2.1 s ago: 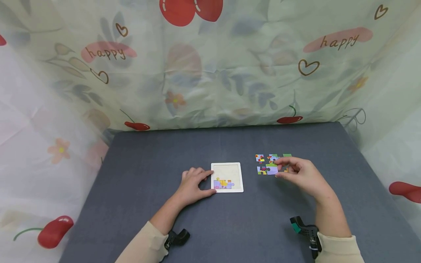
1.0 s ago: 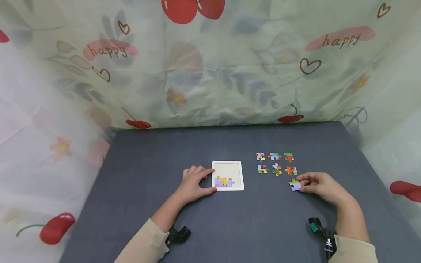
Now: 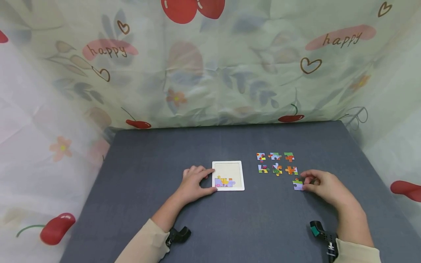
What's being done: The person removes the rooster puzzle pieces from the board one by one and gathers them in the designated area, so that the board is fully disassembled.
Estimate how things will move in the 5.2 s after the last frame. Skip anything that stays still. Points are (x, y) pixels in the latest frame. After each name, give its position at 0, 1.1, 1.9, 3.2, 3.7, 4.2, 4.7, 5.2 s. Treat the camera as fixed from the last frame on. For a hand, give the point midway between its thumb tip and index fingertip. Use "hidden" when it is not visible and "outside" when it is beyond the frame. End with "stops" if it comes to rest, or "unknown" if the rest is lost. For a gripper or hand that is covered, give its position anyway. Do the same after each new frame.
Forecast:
yellow and purple puzzle piece: (228, 183) (228, 183) (228, 183) (227, 183) (227, 183) (227, 183) (235, 180) (254, 172)
right hand: (297, 179) (279, 172) (247, 176) (230, 181) (230, 181) (230, 180) (236, 178) (256, 169)

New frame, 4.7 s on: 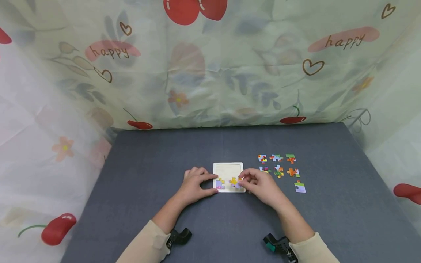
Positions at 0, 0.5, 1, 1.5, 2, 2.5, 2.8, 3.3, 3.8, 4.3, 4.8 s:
yellow and purple puzzle piece: (236, 182) (255, 174) (271, 169) (285, 172) (283, 180) (281, 185) stops
right hand: (237, 180) (257, 170) (274, 166) (286, 166) (283, 177) (282, 183) (285, 182) (284, 171) (267, 170) (241, 176) (227, 184)

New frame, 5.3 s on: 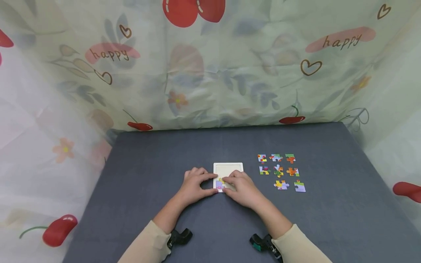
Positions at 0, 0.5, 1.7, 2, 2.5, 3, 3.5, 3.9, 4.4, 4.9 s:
purple and pink puzzle piece: (220, 184) (220, 184) (220, 184) (220, 183) (226, 180) (241, 180) (257, 178) (264, 179) (264, 183) (265, 183)
right hand: (223, 182) (222, 182) (219, 181) (218, 179) (226, 178) (240, 179) (256, 177) (263, 178) stops

